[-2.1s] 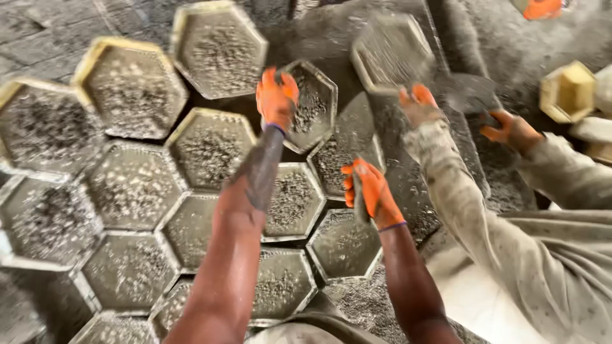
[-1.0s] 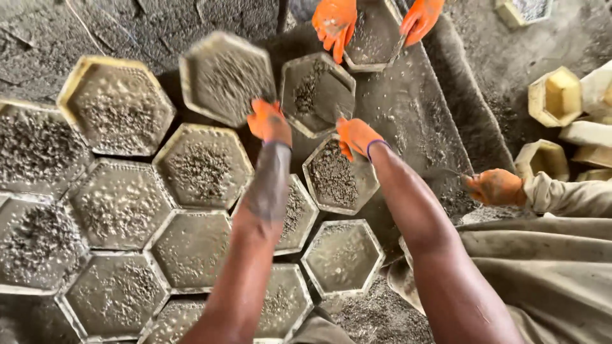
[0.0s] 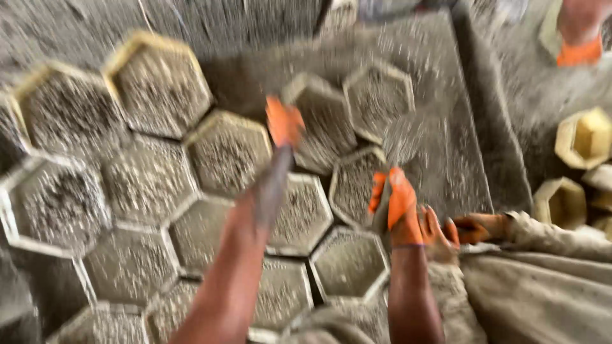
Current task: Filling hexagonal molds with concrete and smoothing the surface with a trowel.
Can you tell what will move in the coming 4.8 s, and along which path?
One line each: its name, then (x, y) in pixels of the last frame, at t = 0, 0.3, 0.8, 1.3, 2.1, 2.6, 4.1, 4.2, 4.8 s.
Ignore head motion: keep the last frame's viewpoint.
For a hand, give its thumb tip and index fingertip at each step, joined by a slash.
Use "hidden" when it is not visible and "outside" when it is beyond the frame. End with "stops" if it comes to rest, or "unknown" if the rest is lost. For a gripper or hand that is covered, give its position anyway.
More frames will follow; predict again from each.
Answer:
metal trowel: (397, 158) (381, 117) (375, 151) (349, 160) outside (347, 139) (365, 207) (366, 206) (358, 164)
cream hexagonal mold: (320, 122) (320, 122) (320, 122) (320, 122) (320, 122) (320, 122) (332, 133) (328, 135) (352, 131)
yellow hexagonal mold: (229, 153) (229, 153) (229, 153) (229, 153) (229, 153) (229, 153) (229, 153) (229, 153) (233, 189)
left hand: (291, 106)/(271, 95) (293, 143)/(275, 127) (355, 144)/(346, 123) (301, 139)/(306, 119) (251, 213)/(253, 197) (262, 245)/(263, 229) (301, 144)/(308, 145) (322, 142)/(315, 148) (247, 151)/(243, 136)
right hand: (397, 173)/(378, 176) (371, 153)/(382, 147) (358, 187)/(358, 188) (351, 187)/(338, 183) outside (336, 143)/(323, 153) (363, 228)/(342, 237) (369, 225)/(349, 234) (359, 180)/(344, 194)

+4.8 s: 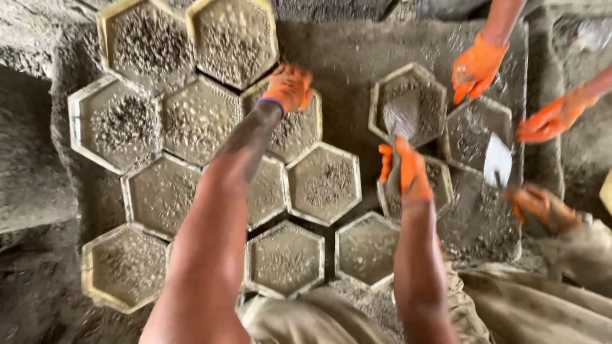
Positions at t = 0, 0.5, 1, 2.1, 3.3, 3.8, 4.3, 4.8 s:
metal trowel: (402, 122) (408, 161) (417, 151) (431, 170) (305, 89) (330, 107) (296, 112) (347, 86)
yellow hexagonal mold: (285, 119) (314, 90) (336, 86) (397, 123) stops
yellow hexagonal mold: (232, 40) (232, 40) (232, 40) (309, 82) (315, 107) stops
left hand: (306, 88)/(306, 73) (360, 126)/(359, 124) (326, 76)/(330, 71) (284, 97)/(284, 103) (240, 197)/(241, 182) (301, 142)/(291, 122) (274, 147)/(258, 127) (186, 240)/(169, 219)
right hand: (398, 137)/(380, 148) (473, 210)/(463, 206) (414, 184)/(397, 182) (409, 205)/(396, 199) (343, 107)/(340, 101) (362, 120)/(364, 114) (323, 140)/(332, 129) (340, 130)/(337, 137)

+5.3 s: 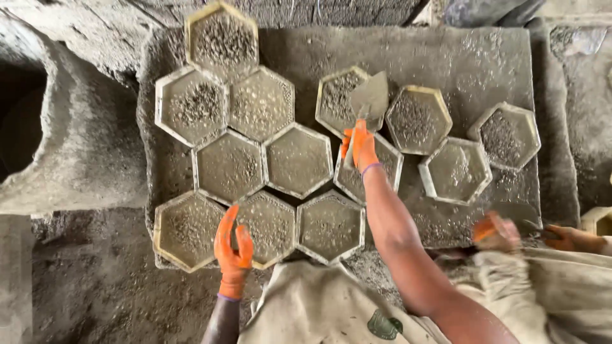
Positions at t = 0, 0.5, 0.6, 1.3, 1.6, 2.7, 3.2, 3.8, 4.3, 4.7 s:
metal trowel: (368, 101) (342, 110) (347, 108) (447, 109) (457, 104) (420, 79) (380, 98) (385, 135) (332, 190) (301, 199)
yellow hexagonal mold: (346, 101) (346, 101) (346, 101) (353, 94) (380, 87) stops
left hand: (241, 228)/(234, 209) (268, 215)/(266, 199) (281, 194)/(281, 181) (338, 84)/(322, 81) (328, 64)/(329, 58) (311, 195)/(305, 171) (386, 90)/(377, 70) (187, 230)/(181, 215) (164, 304)/(161, 288) (163, 320)/(159, 308)
right hand: (361, 118)/(345, 134) (339, 128)/(328, 149) (333, 123)/(327, 150) (436, 133)/(412, 139) (450, 125)/(425, 132) (402, 104)/(401, 110) (378, 113)/(376, 124) (384, 162)/(371, 165) (330, 221)/(321, 219) (309, 237)/(299, 233)

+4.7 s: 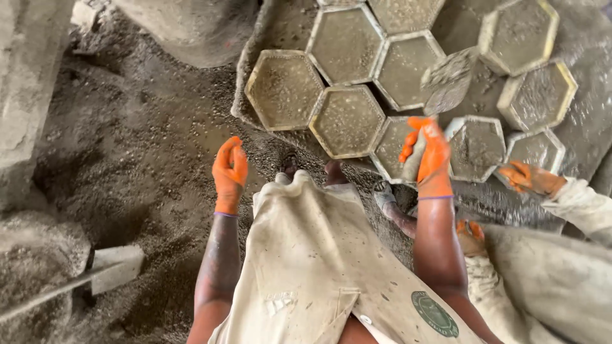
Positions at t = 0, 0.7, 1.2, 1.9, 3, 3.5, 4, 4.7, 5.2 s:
metal trowel: (446, 86) (385, 271) (571, 47) (526, 24) (493, 111) (494, 112) (504, 134) (528, 164) (480, 138)
yellow hexagonal mold: (347, 120) (347, 120) (347, 120) (347, 120) (347, 120) (347, 111) (399, 124) (490, 131) outside
left hand: (241, 149)/(236, 139) (346, 117)/(352, 106) (307, 124)/(306, 108) (358, 160)/(366, 165) (373, 152)/(378, 145) (315, 122)/(301, 116) (367, 148)/(350, 135) (419, 148)/(408, 148) (350, 149)/(347, 143)
right hand: (431, 127)/(413, 123) (388, 279)/(376, 272) (531, 82)/(506, 79) (518, 43)/(494, 57) (485, 134)/(478, 145) (479, 127)/(459, 143) (497, 151)/(476, 155) (510, 189)/(484, 185) (464, 152)/(445, 157)

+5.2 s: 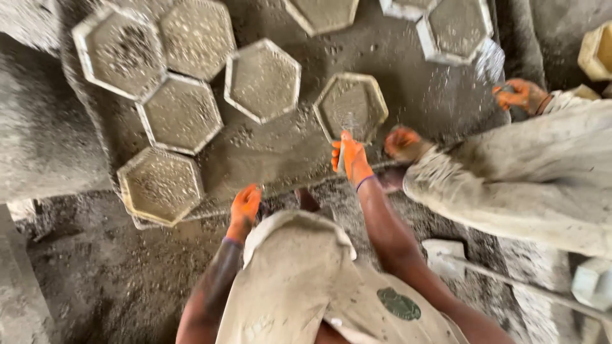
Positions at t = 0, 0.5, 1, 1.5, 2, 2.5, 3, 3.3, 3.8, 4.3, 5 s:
metal trowel: (350, 113) (347, 106) (381, 123) (337, 86) outside (217, 61) (254, 61) (349, 86) (369, 123) (348, 120) outside
white hexagonal mold: (262, 80) (262, 80) (262, 74) (310, 101) stops
left hand: (258, 192)/(255, 186) (240, 178)/(241, 172) (256, 103)/(244, 100) (311, 143)/(315, 135) (205, 203)/(201, 190) (188, 262)/(183, 257) (179, 256)/(176, 248) (194, 246)/(191, 239) (185, 237)/(183, 229) (171, 234)/(172, 230) (193, 76)/(170, 60)
right hand: (344, 134)/(335, 147) (335, 131)/(326, 144) (373, 155)/(364, 162) (342, 122)/(335, 133) (223, 46)/(229, 40) (223, 108)/(224, 108) (249, 98)/(241, 98) (334, 118)/(339, 118) (365, 138)/(358, 150) (336, 137)/(326, 149) (210, 38)/(223, 37)

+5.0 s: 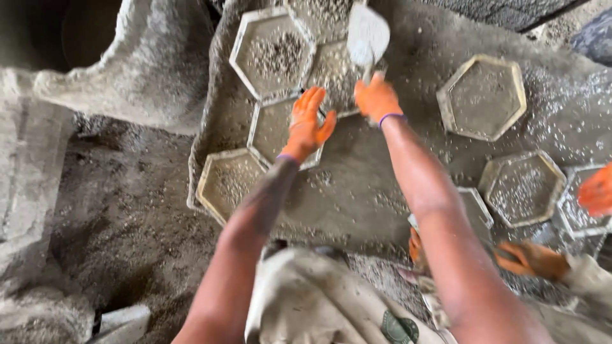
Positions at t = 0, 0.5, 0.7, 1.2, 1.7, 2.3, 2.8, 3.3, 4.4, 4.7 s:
metal trowel: (366, 40) (346, 115) (365, 131) outside (399, 263) (406, 233) (383, 239) (428, 242) (383, 184) (360, 204)
white hexagonal mold: (282, 132) (282, 132) (282, 132) (282, 132) (293, 131) (432, 213) (432, 213) (432, 213) (432, 213) hidden
yellow hexagonal mold: (229, 183) (229, 183) (229, 183) (229, 183) (229, 183) (229, 183) (266, 179) (417, 175) stops
cream hexagonal mold: (337, 78) (337, 78) (337, 78) (337, 78) (337, 78) (337, 78) (337, 78) (337, 78) (351, 78) (332, 151)
left hand: (332, 117)/(322, 93) (350, 96)/(352, 76) (302, 124)/(305, 109) (217, 148)/(210, 136) (270, 121)/(262, 105) (360, 193)/(359, 175) (243, 171)/(238, 173) (382, 133)/(388, 116) (334, 106)/(330, 116) (313, 169)/(310, 179)
right hand: (362, 86)/(372, 88) (339, 136)/(340, 139) (350, 179)/(344, 174) outside (373, 303)/(365, 292) (377, 271)/(371, 258) (359, 278)/(349, 268) (384, 270)/(380, 264) (371, 226)/(364, 227) (354, 247)/(350, 248)

